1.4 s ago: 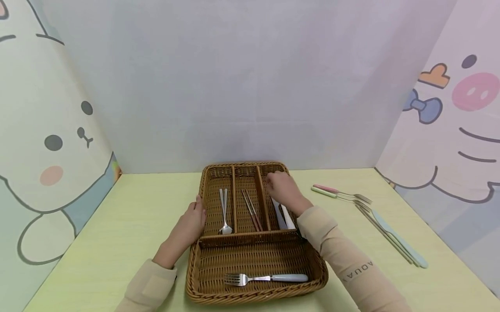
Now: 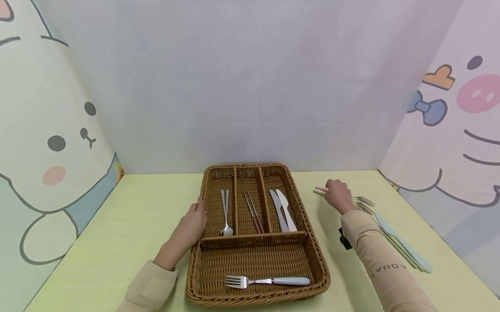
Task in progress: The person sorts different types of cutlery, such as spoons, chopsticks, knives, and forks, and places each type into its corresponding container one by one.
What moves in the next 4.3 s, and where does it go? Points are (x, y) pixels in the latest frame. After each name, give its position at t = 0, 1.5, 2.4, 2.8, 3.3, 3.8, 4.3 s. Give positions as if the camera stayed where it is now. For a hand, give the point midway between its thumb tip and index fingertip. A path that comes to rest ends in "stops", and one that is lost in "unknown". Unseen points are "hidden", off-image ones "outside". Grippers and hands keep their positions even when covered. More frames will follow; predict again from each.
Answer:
fork with pale green handle: (341, 199) (342, 200) (340, 198) (339, 200) (326, 208) (314, 223) (294, 242)
right hand: (331, 192) (342, 199) (340, 200) (339, 202) (326, 211) (308, 225) (288, 245)

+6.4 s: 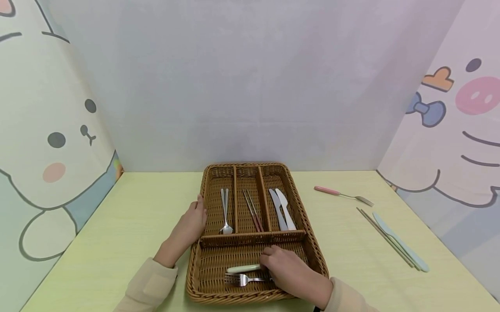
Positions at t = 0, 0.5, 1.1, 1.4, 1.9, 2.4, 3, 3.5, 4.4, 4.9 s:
right hand: (268, 272) (270, 270) (292, 249) (302, 230) (312, 207) (325, 195) (335, 194) (341, 195) stops

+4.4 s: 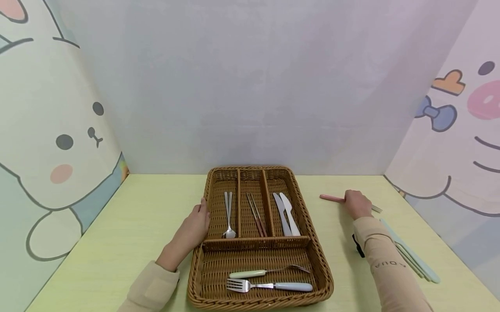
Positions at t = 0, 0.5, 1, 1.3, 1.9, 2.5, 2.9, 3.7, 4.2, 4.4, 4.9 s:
fork with pink handle: (350, 202) (349, 201) (346, 199) (344, 200) (335, 206) (318, 220) (302, 236) (279, 268) (271, 273) stops
right hand: (350, 204) (348, 204) (345, 202) (343, 202) (333, 209) (313, 223) (298, 238) (274, 273) (268, 280) stops

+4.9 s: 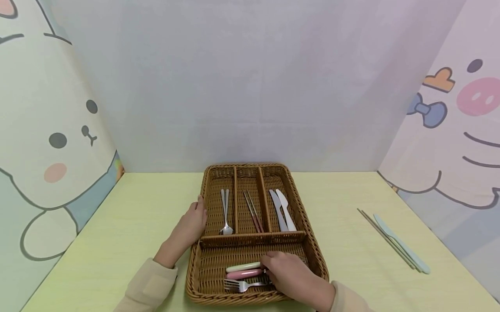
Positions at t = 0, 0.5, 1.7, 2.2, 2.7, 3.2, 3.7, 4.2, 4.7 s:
metal chopstick: (385, 238) (385, 238) (385, 238) (385, 238) (385, 238) (385, 237) (384, 238) (384, 239) (374, 234)
right hand: (265, 276) (270, 272) (333, 221) (361, 227) (380, 234) (387, 235) (390, 241) (389, 241) (377, 236)

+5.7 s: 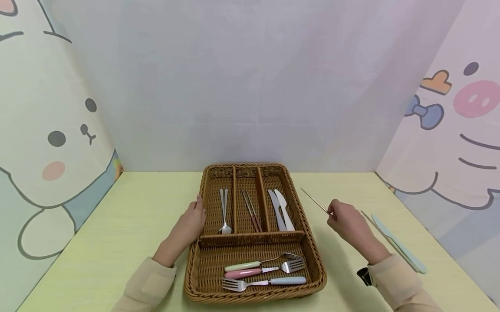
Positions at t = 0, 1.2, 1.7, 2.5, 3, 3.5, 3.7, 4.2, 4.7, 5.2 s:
metal chopstick: (333, 217) (279, 204) (266, 210) (254, 215) (250, 213) stops
right hand: (334, 219) (277, 205) (261, 211) (252, 215) (247, 224) (245, 222) (245, 220) (249, 206) (273, 195) (308, 195)

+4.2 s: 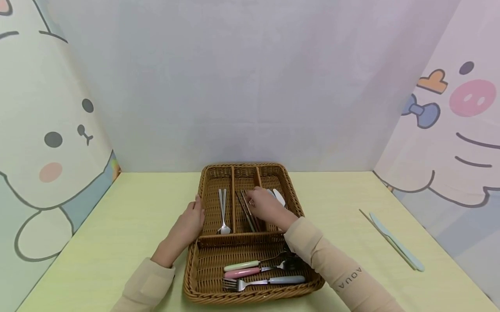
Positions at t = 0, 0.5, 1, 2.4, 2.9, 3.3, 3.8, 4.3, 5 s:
metal chopstick: (388, 239) (388, 239) (388, 239) (388, 239) (387, 238) (386, 239) (384, 237) (370, 227) (336, 215)
right hand: (248, 206) (272, 195) (307, 195) (377, 222) (386, 232) (385, 234) (382, 233) (366, 225) (330, 211)

